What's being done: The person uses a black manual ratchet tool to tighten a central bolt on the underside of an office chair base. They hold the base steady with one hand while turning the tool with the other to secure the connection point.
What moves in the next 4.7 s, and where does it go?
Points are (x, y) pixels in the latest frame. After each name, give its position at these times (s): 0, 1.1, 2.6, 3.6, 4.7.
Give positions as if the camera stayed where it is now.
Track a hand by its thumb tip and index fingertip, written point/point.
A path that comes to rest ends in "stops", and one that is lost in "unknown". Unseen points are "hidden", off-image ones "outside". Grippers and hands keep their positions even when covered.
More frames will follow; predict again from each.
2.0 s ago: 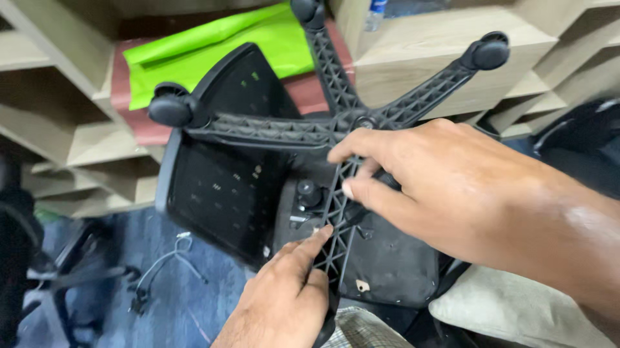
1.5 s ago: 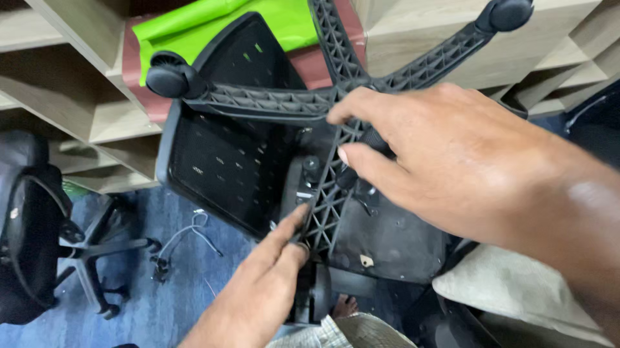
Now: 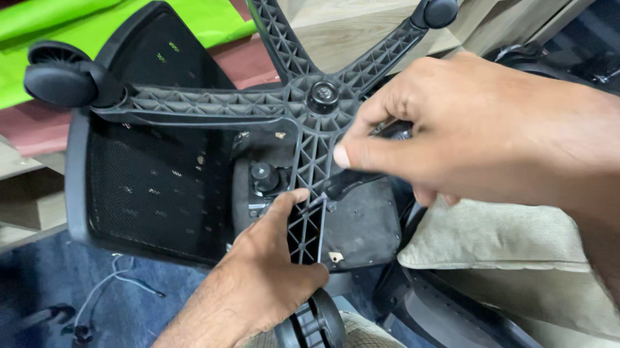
black-handled screwdriver tool: (366, 168) (427, 162) (374, 147) (360, 161) (346, 177)
left hand: (316, 276)/(300, 202) (297, 266)/(299, 211) (313, 245)/(304, 221) (362, 308)/(316, 237) (330, 322)/(312, 257)
right hand: (368, 158)/(380, 158) (417, 176)/(411, 152) (363, 156)/(352, 131) (362, 131)/(370, 107) (342, 168)/(357, 147)

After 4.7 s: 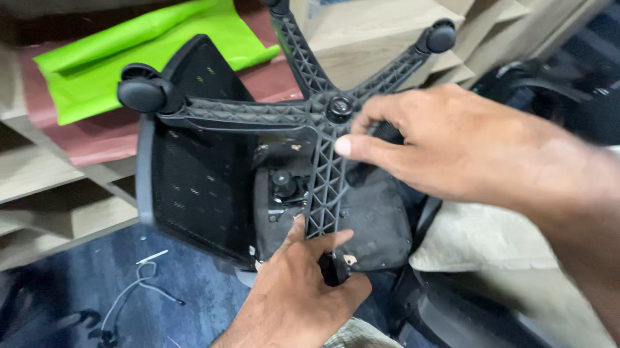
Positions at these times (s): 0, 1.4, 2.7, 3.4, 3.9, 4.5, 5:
black-handled screwdriver tool: (368, 159) (391, 144) (372, 143) (332, 130) (309, 165) (337, 117) (313, 107)
left hand: (355, 281)/(337, 233) (361, 260)/(303, 199) (356, 276)/(295, 204) (356, 276)/(293, 207) (345, 172)/(338, 125) (349, 146)/(333, 116) (339, 128)/(322, 73)
right hand: (366, 151)/(376, 138) (389, 154)/(392, 121) (365, 141)/(358, 114) (355, 151)/(353, 100) (351, 157)/(336, 114) (361, 121)/(325, 50) (324, 216)/(372, 169)

